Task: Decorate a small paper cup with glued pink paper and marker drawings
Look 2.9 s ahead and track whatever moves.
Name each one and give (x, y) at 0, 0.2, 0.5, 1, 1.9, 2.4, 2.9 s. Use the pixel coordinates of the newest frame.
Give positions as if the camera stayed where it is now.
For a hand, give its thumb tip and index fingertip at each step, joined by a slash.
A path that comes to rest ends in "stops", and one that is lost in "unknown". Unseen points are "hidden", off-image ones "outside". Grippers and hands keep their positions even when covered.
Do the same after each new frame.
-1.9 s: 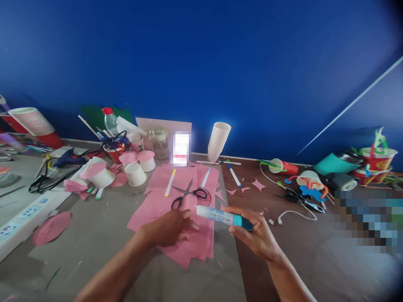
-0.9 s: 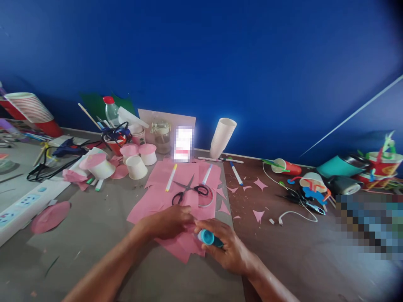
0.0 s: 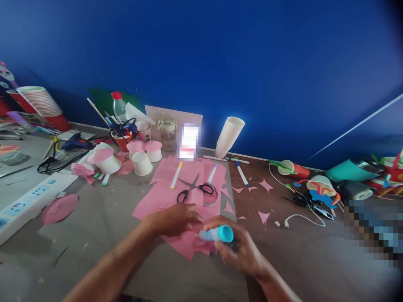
glue stick: (216, 234) (218, 230) (210, 235) (218, 222) (217, 223) (221, 220) (210, 233)
turquoise glue stick cap: hidden hidden hidden (233, 227) (231, 228) (236, 225) (222, 240)
right hand: (213, 241)/(206, 232) (217, 234)/(210, 226) (208, 243)/(200, 231) (219, 224)/(214, 219) (219, 225)/(215, 218) (224, 220)/(220, 213) (207, 240)/(203, 231)

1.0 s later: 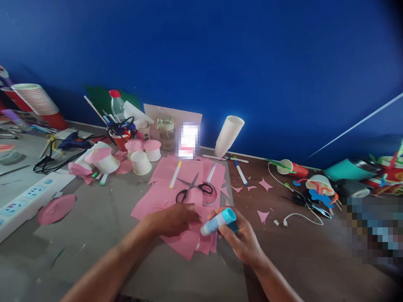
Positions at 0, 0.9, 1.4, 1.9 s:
glue stick: (218, 222) (216, 223) (221, 220) (210, 233)
turquoise glue stick cap: (233, 226) (231, 228) (235, 225) (221, 240)
right hand: (218, 224)/(213, 219) (218, 225)/(214, 218) (224, 220)/(219, 213) (206, 239)/(203, 231)

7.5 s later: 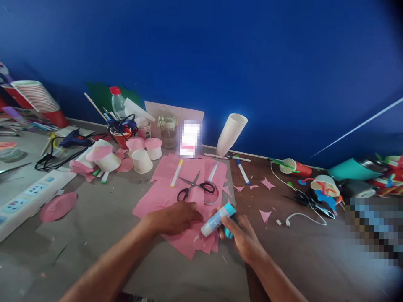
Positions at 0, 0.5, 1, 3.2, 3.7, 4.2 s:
glue stick: (217, 220) (204, 238) (223, 216) (219, 220) (210, 234) (234, 210)
turquoise glue stick cap: (228, 232) (218, 236) (235, 227) (232, 225) (224, 235) (242, 219)
right hand: (220, 215)/(214, 219) (206, 232)/(204, 231) (229, 210)/(221, 210) (221, 217)/(217, 215) (215, 226)/(212, 225) (237, 199)/(230, 200)

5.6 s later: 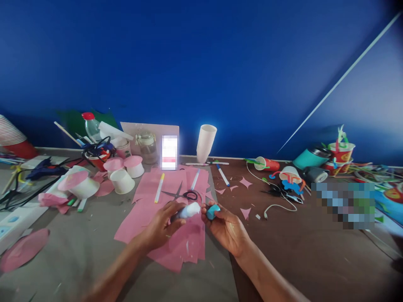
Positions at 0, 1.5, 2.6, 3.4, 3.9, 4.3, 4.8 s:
glue stick: (188, 211) (204, 216) (203, 212) (202, 214) (199, 217) (200, 215) (201, 213)
turquoise glue stick cap: (213, 212) (213, 235) (213, 230) (213, 230) (210, 233) (212, 231) (212, 229)
left hand: (186, 217)/(188, 210) (193, 221)/(190, 224) (193, 220)/(190, 217) (191, 216)/(192, 222) (189, 213)/(197, 217) (187, 211)/(192, 209) (192, 216)/(192, 220)
right hand: (214, 212)/(214, 204) (205, 216)/(203, 215) (208, 210)/(205, 212) stops

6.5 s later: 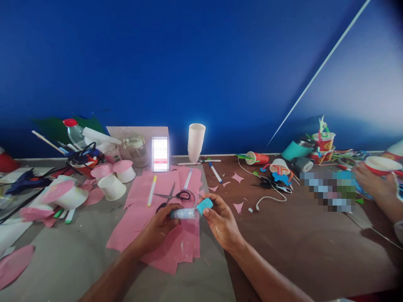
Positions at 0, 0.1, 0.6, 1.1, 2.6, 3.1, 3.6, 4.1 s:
glue stick: (183, 214) (183, 214) (181, 209) (180, 211) (196, 200) (193, 197) stops
turquoise glue stick cap: (205, 206) (205, 205) (208, 203) (203, 201) (207, 194) (197, 188) stops
left hand: (181, 219)/(183, 210) (181, 219)/(183, 211) (178, 215)/(180, 205) (177, 216)/(181, 206) (174, 213)/(177, 219) (176, 221)/(175, 229) (174, 220)/(175, 226) (174, 228)/(172, 233)
right hand: (204, 209)/(205, 197) (205, 209)/(205, 197) (210, 199)/(208, 194) (208, 199)/(210, 197) (210, 191)/(211, 191) (189, 221)/(190, 226) (189, 227)/(188, 230) (189, 232)/(187, 232)

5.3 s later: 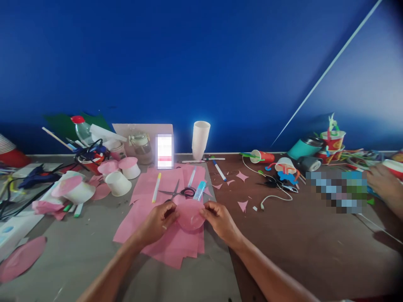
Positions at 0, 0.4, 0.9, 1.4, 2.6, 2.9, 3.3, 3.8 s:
pink paper circle: (190, 215) (188, 207) (189, 207) (188, 208) (189, 211) (188, 208) (190, 209) (192, 211)
left hand: (179, 211)/(172, 219) (176, 207)/(172, 214) (181, 208)/(175, 216) (187, 211)/(178, 216) (188, 212)/(181, 216) (186, 209)/(180, 214) (189, 212)/(183, 216) (193, 215)/(184, 219)
right hand: (198, 209)/(204, 217) (194, 214)/(200, 220) (199, 210)/(200, 219) (196, 214)/(195, 220) (190, 218)/(190, 226) (188, 220)/(187, 220) (191, 215)/(188, 222) (192, 216)/(189, 220)

